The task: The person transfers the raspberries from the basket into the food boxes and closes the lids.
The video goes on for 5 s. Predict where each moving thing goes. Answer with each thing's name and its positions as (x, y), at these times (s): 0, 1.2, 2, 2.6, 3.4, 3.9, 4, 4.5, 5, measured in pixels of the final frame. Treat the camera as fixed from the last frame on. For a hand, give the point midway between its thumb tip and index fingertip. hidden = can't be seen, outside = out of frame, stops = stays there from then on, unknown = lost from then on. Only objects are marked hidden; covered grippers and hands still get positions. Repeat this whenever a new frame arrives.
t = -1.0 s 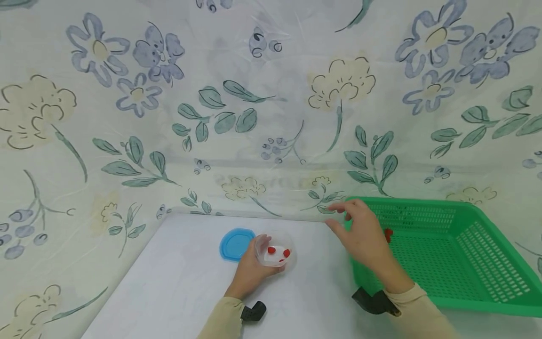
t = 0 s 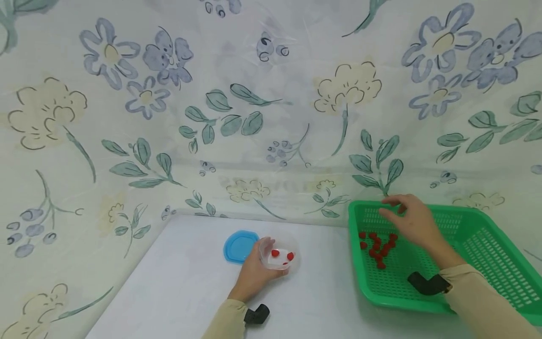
red raspberry: (391, 244) (391, 244) (390, 244) (389, 244) (385, 224) (373, 221) (372, 222) (353, 228) (331, 234)
right hand: (365, 205) (378, 233) (377, 242) (375, 242) (367, 226) (356, 223) (353, 224) (337, 229) (317, 235)

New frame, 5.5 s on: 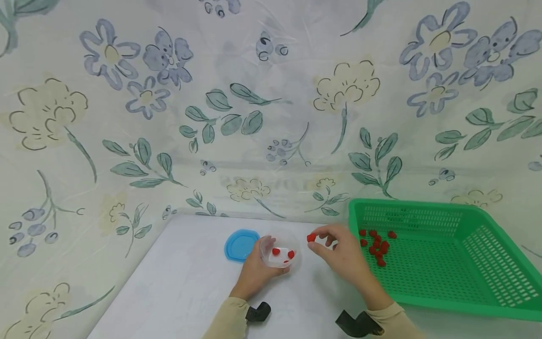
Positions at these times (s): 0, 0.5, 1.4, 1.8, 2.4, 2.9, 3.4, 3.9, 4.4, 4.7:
red raspberry: (311, 238) (295, 243) (282, 248) (279, 258) stops
right hand: (296, 239) (281, 244) (268, 248) (270, 246) (278, 235) (304, 224) (335, 212) (359, 203) (374, 203) (379, 208)

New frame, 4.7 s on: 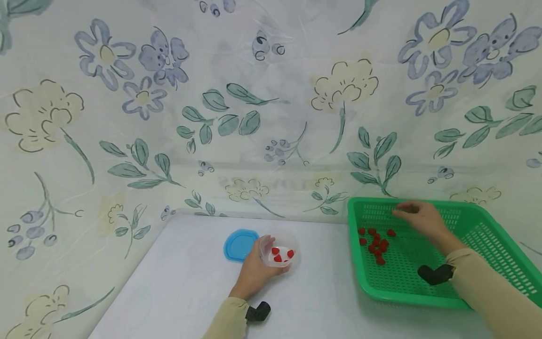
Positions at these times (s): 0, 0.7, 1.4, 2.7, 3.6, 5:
red raspberry: (391, 233) (391, 233) (390, 231) (381, 221) (366, 219) (306, 252)
right hand: (378, 208) (379, 225) (375, 231) (366, 220) (350, 220) (291, 253)

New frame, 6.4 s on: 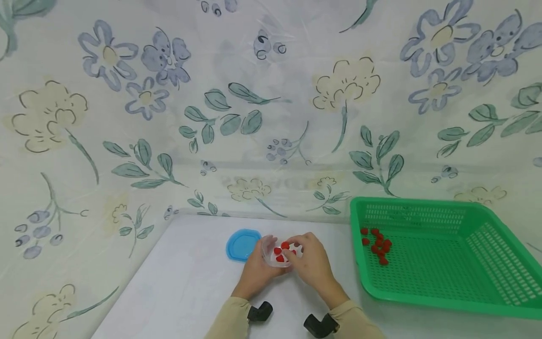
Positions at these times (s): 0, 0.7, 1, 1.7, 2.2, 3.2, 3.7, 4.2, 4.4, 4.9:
right hand: (272, 246) (271, 248) (272, 248) (275, 239) (285, 231) (336, 208) (362, 198) (371, 201) (375, 204) (375, 222)

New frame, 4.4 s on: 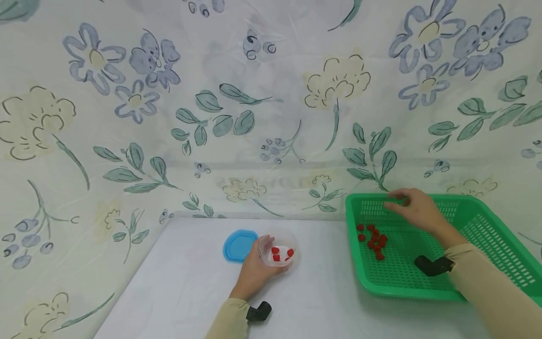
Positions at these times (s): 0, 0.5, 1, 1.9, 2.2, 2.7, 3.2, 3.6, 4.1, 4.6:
red raspberry: (383, 238) (383, 238) (383, 238) (383, 237) (383, 236) (379, 221) (380, 214) (376, 212) (366, 216) (351, 222)
right hand: (370, 200) (370, 218) (370, 228) (369, 237) (369, 236) (363, 223) (363, 216) (359, 214) (348, 218) (336, 224)

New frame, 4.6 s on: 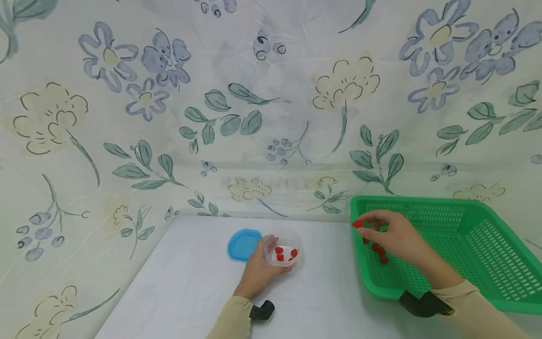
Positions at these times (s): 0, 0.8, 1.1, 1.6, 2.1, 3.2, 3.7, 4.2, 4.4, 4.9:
red raspberry: (357, 224) (325, 233) (312, 236) (300, 237) (292, 241) (285, 246) stops
right hand: (341, 226) (310, 235) (299, 236) (286, 238) (279, 241) (274, 244) (274, 239) (291, 230) (301, 226) (327, 215)

